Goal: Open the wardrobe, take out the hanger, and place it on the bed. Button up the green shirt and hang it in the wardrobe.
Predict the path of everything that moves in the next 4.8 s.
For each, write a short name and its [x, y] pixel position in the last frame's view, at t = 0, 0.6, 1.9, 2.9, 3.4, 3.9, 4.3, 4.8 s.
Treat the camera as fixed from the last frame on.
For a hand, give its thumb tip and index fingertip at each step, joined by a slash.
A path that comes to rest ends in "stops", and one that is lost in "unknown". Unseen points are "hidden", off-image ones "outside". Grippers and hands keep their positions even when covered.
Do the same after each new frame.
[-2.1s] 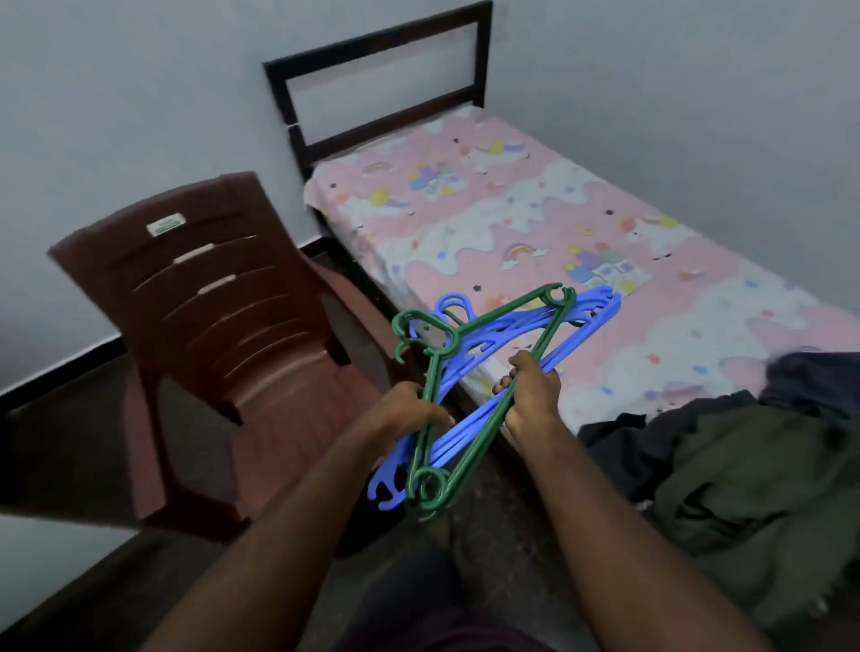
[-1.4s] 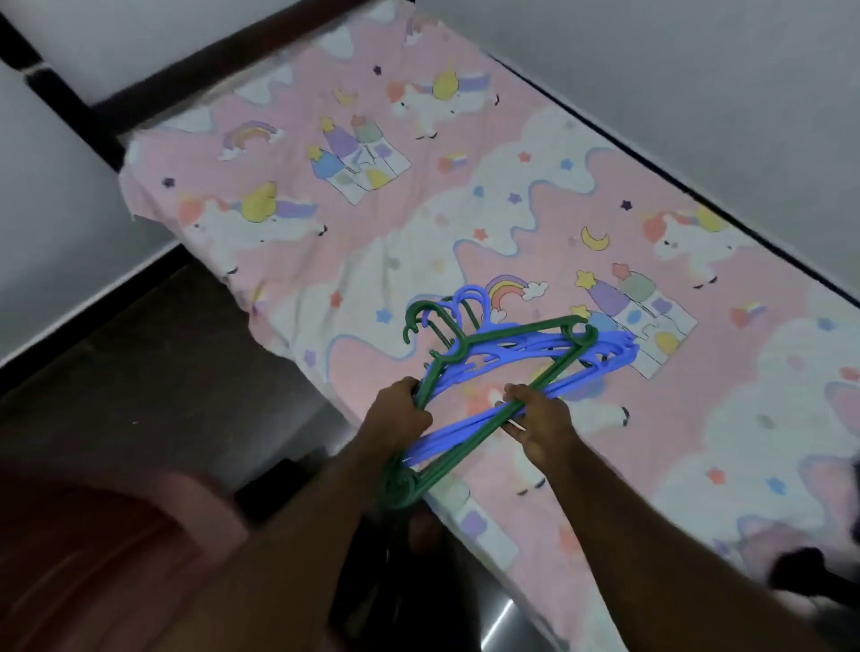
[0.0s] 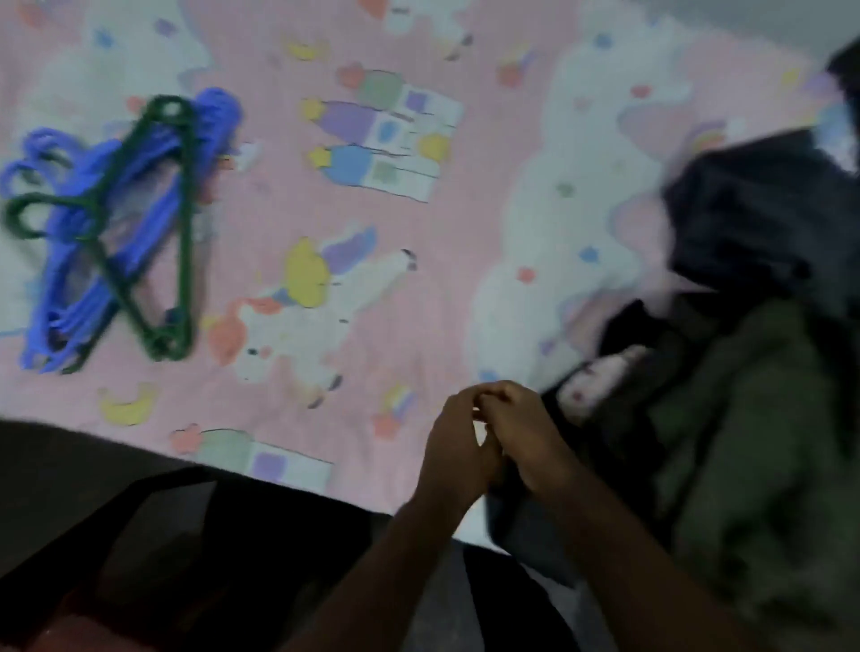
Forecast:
dark green shirt: [759, 450] [759, 450] outside outside outside outside outside hidden
left hand: [496, 429]/[499, 395] [760, 471]/[752, 454] outside unknown
right hand: [482, 405]/[465, 398] outside outside unknown

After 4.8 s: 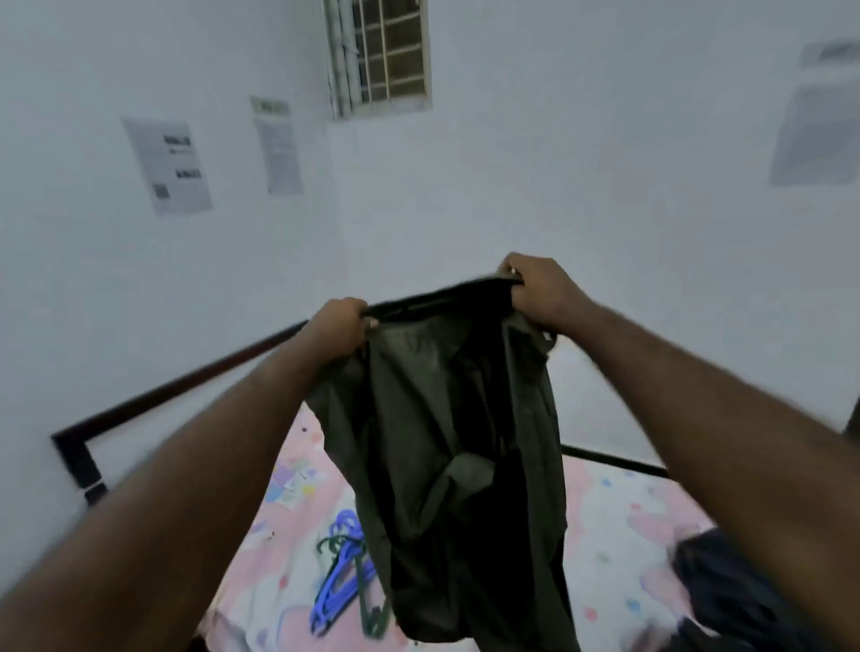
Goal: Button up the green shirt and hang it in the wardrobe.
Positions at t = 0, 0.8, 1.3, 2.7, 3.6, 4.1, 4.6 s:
dark green shirt: [457, 464] [518, 397] [586, 431] [493, 370] [513, 626] [527, 633] [486, 433]
left hand: [372, 317]/[363, 321] [352, 209]/[366, 219] [501, 297]/[501, 310] [362, 233]/[363, 237] outside [423, 615]/[422, 631] [318, 368]/[333, 367]
right hand: [519, 292]/[506, 288] [614, 187]/[589, 186] [555, 204]/[532, 202] [585, 232]/[589, 230] outside [599, 585]/[606, 580] [598, 337]/[605, 332]

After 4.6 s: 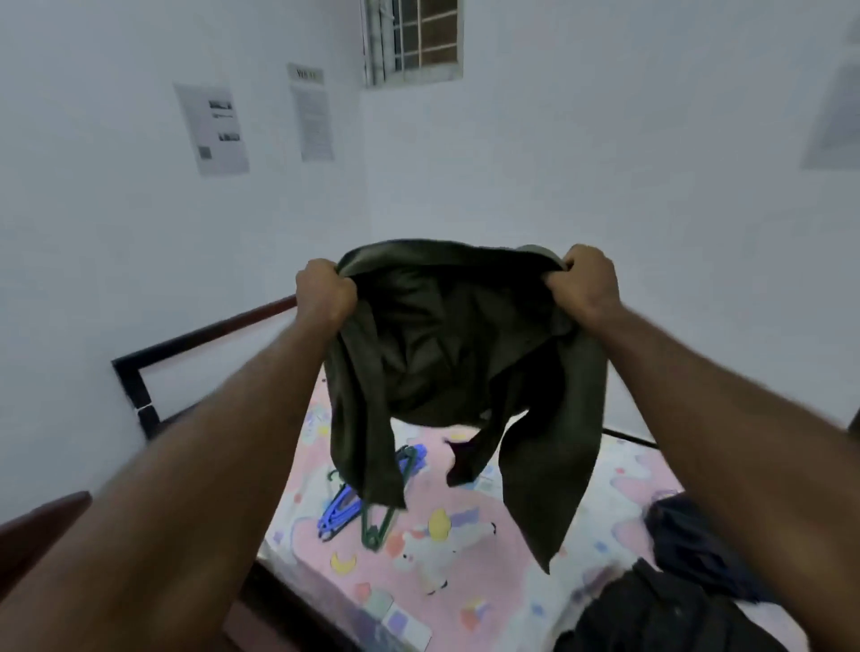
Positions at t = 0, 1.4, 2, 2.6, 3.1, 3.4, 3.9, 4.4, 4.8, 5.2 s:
dark green shirt: [464, 356] [487, 461] [475, 530] [472, 532] [475, 534] [475, 534] [475, 536] [482, 536] [487, 543] [486, 532]
left hand: [335, 291]/[346, 292] [459, 422]/[419, 406] [418, 622]/[424, 604] [430, 608]/[413, 617] [468, 571]/[462, 553] [462, 561]/[457, 553] [417, 569]/[419, 547] [452, 576]/[442, 553] [456, 608]/[450, 568] [440, 489]/[431, 488]
right hand: [556, 282]/[562, 278] [512, 417]/[538, 397] [497, 631]/[504, 608] [519, 621]/[521, 623] [483, 573]/[499, 554] [492, 588]/[506, 574] [534, 588]/[534, 562] [518, 579]/[528, 566] [501, 598]/[516, 574] [479, 524]/[487, 511]

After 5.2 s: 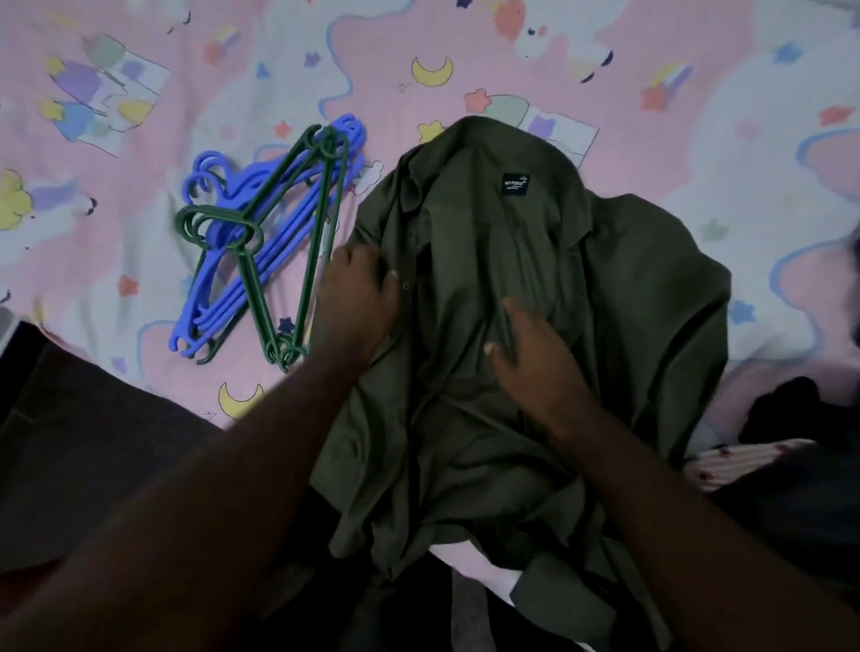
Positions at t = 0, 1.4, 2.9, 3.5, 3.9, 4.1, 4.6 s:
green plastic hanger: hidden hidden [223, 223] [213, 136] [358, 128] [455, 123] [448, 67]
dark green shirt: [504, 350] [482, 345] [488, 342] [488, 342] [488, 342] [505, 341] [477, 304]
left hand: [392, 270]/[374, 263] [452, 283]/[447, 228] [225, 279]/[219, 284] [258, 220]/[250, 235] [395, 219]/[387, 235] [414, 230]/[392, 214] [370, 93]/[371, 117]
right hand: [487, 342]/[507, 299] [523, 251]/[549, 225] [372, 356]/[367, 318] [365, 225]/[359, 219] [488, 212]/[488, 210] [538, 196]/[538, 199] [503, 176]/[503, 173]

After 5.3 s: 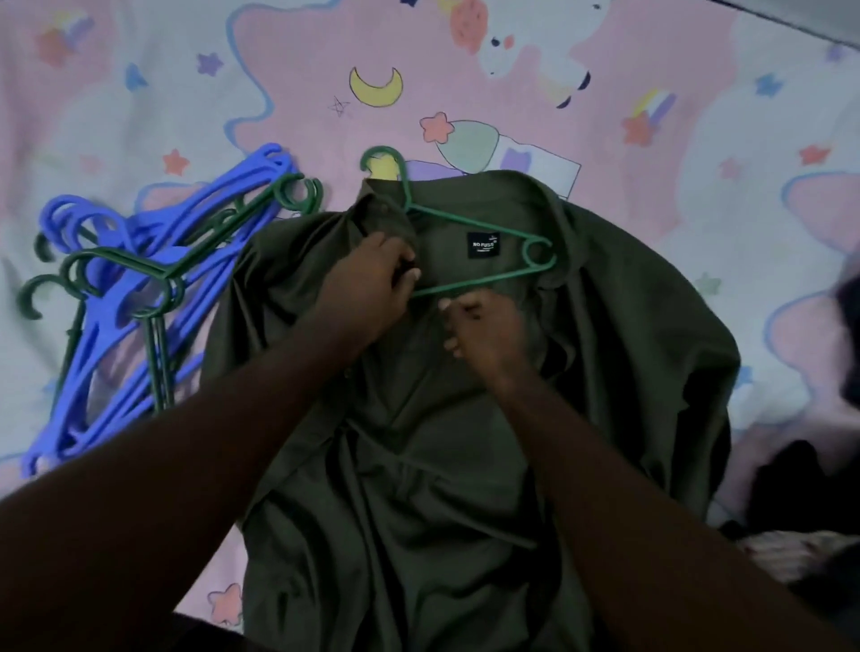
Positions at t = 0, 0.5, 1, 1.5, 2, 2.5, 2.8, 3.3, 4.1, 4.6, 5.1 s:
green plastic hanger: [437, 249] [506, 347] stops
dark green shirt: [470, 403] [457, 404] [471, 419] [471, 433] [471, 438] [472, 445] [470, 447] [472, 448] [473, 443] [472, 447] [475, 438]
left hand: [418, 273]/[408, 258] [404, 301]/[396, 287] [441, 360]/[430, 360] [465, 358]/[475, 308] [447, 338]/[438, 332] [514, 334]/[521, 333] [499, 341]/[505, 339] [494, 358]/[504, 352] [497, 367]/[507, 364] [494, 369]/[499, 370] [457, 301]/[461, 283]
right hand: [446, 303]/[452, 317] [619, 260]/[615, 265] [503, 340]/[496, 336] [500, 370]/[509, 377] [545, 361]/[558, 370] [539, 367]/[554, 378] [530, 368]/[537, 378] [511, 370]/[515, 377] [516, 378]/[518, 383] [503, 379]/[507, 389] [550, 337]/[546, 342]

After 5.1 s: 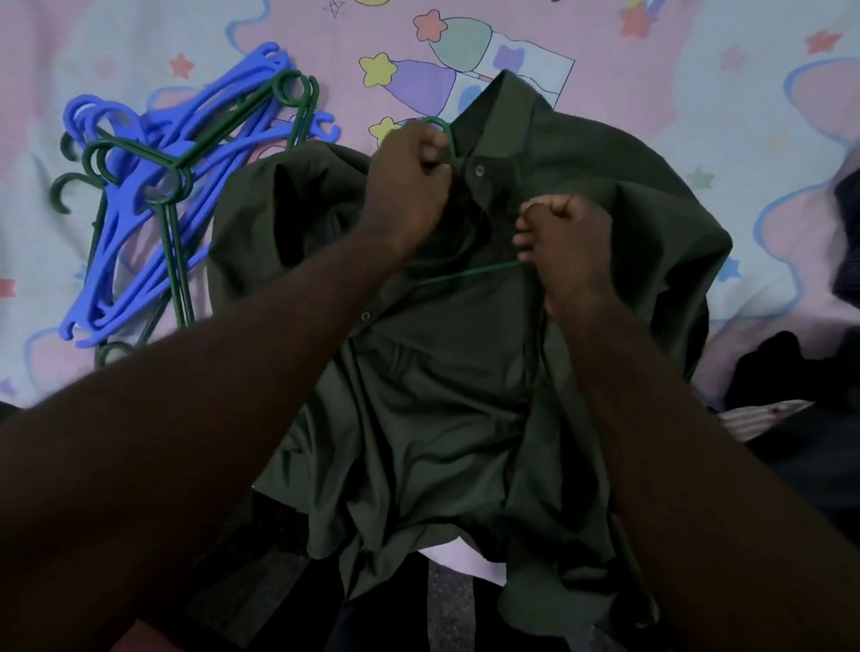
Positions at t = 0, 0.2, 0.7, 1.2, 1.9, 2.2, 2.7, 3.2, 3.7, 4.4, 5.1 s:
left hand: [439, 172]/[442, 153] [443, 247]/[434, 228] [391, 239]/[396, 233] [436, 270]/[433, 263] [472, 281]/[463, 269] [468, 289]/[469, 290] [473, 298]/[475, 297] [483, 303]/[490, 298] [478, 302]/[485, 299] [472, 284]/[478, 295] [434, 301]/[432, 292]
right hand: [528, 209]/[524, 211] [532, 257]/[534, 250] [557, 269]/[551, 268] [512, 285]/[516, 266] [490, 302]/[512, 281] [526, 279]/[521, 276] [503, 297]/[511, 301] [499, 300]/[508, 312] [499, 315]/[494, 313] [489, 289]/[495, 299] [492, 329]/[491, 321]

